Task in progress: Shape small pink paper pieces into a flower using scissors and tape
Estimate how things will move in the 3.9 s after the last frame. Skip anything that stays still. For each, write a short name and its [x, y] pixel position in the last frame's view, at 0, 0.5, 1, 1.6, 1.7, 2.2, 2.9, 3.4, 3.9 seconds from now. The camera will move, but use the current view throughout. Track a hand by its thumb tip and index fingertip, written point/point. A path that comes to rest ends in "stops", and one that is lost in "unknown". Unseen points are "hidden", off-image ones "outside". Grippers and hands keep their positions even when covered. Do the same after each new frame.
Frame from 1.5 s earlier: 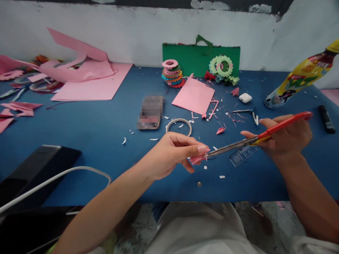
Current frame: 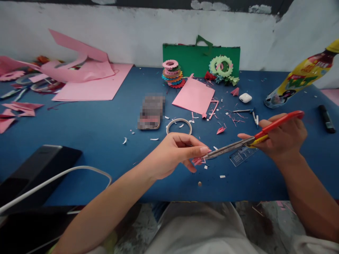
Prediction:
scissors with red and yellow handles: [247, 142] [245, 142] [243, 142] [240, 143] [238, 143] [237, 143] [235, 144] [236, 142] [233, 134]
small folded pink paper flower: [198, 160] [198, 161] [198, 159] [197, 159] [196, 159] [195, 158] [195, 157] [200, 142] [202, 133]
left hand: [210, 150]/[207, 154] [210, 151]/[208, 154] [209, 150]/[206, 154] [210, 149]/[207, 154] [209, 149]/[207, 154] [209, 148]/[207, 153] [209, 149]/[207, 153] [202, 137]/[202, 135] [201, 138]/[203, 135]
right hand: [243, 133]/[260, 127] [242, 134]/[257, 129] [241, 134]/[255, 129] [238, 135]/[253, 132] [237, 136]/[252, 131] [239, 133]/[249, 130] [238, 135]/[246, 132] [238, 134]/[249, 131] [242, 131]/[247, 125]

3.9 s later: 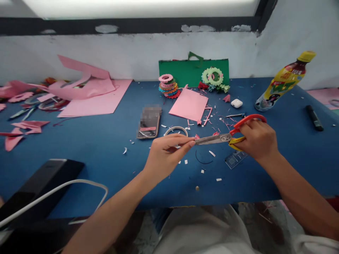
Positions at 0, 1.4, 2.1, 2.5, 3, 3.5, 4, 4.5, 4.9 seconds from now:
scissors with red and yellow handles: [225, 138] [230, 125] [229, 128] stops
small folded pink paper flower: [197, 138] [197, 138] [197, 138] [199, 139] [197, 137] [199, 143] [197, 143] [204, 152] [205, 149]
metal drawing compass: [243, 115] [243, 115] [243, 115] [243, 115] [243, 115] [243, 115] [245, 117] [238, 121] [245, 152]
left hand: [193, 144]/[195, 141] [184, 141]/[187, 140] [188, 149]/[194, 145] [199, 139]/[195, 139] [198, 136]/[197, 138] [196, 141]/[198, 144] [197, 141]/[199, 138] [206, 152]/[207, 149] [206, 151]/[209, 148]
right hand: [232, 134]/[237, 128] [233, 132]/[238, 126] [233, 138]/[240, 134] [233, 137]/[240, 135] [234, 138]/[240, 135] [242, 123]/[246, 121] [249, 119]/[255, 121] [238, 118]/[234, 119] [247, 136]/[241, 130]

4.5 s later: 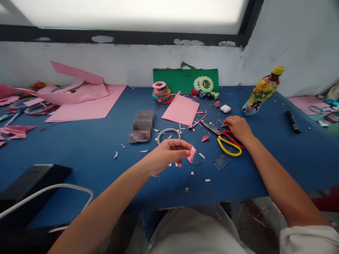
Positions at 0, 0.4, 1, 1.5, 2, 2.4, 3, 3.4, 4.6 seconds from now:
small folded pink paper flower: [191, 153] [193, 151] [195, 151] [195, 151] [197, 152] [192, 151] [186, 149] [194, 147] [194, 152]
metal drawing compass: [227, 125] [226, 151] [213, 160] [213, 162] [212, 162] [213, 162] [217, 166] [216, 164] [215, 161]
right hand: [226, 122]/[223, 123] [228, 137]/[222, 133] [207, 155]/[200, 151] [206, 156]/[200, 153] [206, 155]/[200, 152] [206, 154]/[203, 154] [204, 153]/[206, 155] [202, 152]/[200, 151] [203, 152]/[199, 150]

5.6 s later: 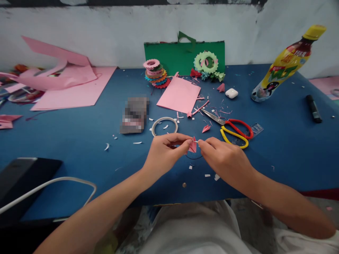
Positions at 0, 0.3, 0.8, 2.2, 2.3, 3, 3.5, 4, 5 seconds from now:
small folded pink paper flower: [193, 145] [194, 145] [193, 145] [194, 149] [194, 149] [181, 136] [196, 153] [200, 153] [198, 157]
metal drawing compass: [216, 159] [215, 159] [213, 159] hidden hidden [225, 146] [218, 140] stops
left hand: [193, 141]/[194, 141] [193, 140]/[194, 140] [193, 138]/[193, 138] [194, 143]/[197, 143] [194, 144]/[197, 143] [179, 131]/[181, 129] [190, 152]/[192, 145] [197, 157]/[199, 151] [195, 158]/[199, 152]
right hand: [205, 150]/[199, 146] [205, 149]/[198, 143] [205, 148]/[198, 144] [205, 152]/[199, 149] [205, 153]/[199, 151] [211, 135]/[208, 133] [196, 165]/[195, 153] [203, 158]/[199, 154] [203, 160]/[196, 157]

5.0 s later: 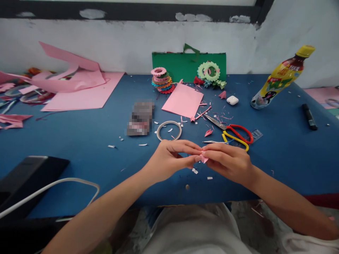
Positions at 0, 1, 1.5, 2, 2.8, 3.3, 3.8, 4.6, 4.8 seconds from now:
small folded pink paper flower: [203, 158] [199, 155] [199, 156] [202, 149] stops
left hand: [201, 159]/[204, 154] [197, 153]/[199, 152] [200, 153]/[202, 154] [200, 155]/[203, 146] [197, 149]/[199, 141] [198, 148]/[198, 142] [199, 147]/[200, 144] [198, 151]/[200, 143] [199, 151]/[201, 144]
right hand: [208, 161]/[201, 158] [206, 163]/[197, 156] [206, 162]/[197, 156] [205, 154]/[200, 149] [204, 150]/[202, 142] [202, 153]/[202, 146] [200, 152]/[201, 146] [202, 149]/[200, 142] [203, 149]/[201, 143]

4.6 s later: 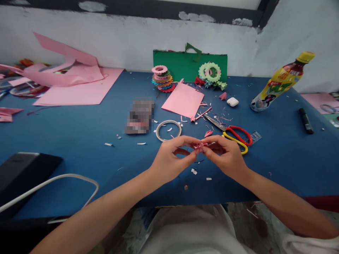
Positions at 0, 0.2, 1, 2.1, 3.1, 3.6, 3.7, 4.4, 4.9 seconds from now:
scissors with red and yellow handles: [222, 128] [222, 128] [222, 128] [222, 128] [225, 129] [230, 114] [237, 107] [209, 134] [209, 135]
small folded pink paper flower: [200, 147] [201, 147] [202, 150] [186, 147] stops
thin white tape roll: [168, 131] [168, 131] [168, 131] [169, 131] [163, 128] [167, 124] [166, 125] [178, 129] [177, 131]
left hand: [199, 151]/[201, 144] [200, 152]/[201, 145] [200, 155]/[205, 150] [179, 139]/[181, 126] [173, 133]/[177, 129] [172, 128]/[174, 117] [172, 127]/[174, 120] [179, 134]/[178, 122] [181, 137]/[184, 125]
right hand: [203, 150]/[200, 143] [204, 150]/[202, 144] [205, 152]/[203, 146] [231, 134]/[236, 126] [232, 140]/[235, 134] [236, 123]/[239, 113] [236, 120]/[242, 108] [210, 142]/[216, 132] [210, 141]/[216, 130]

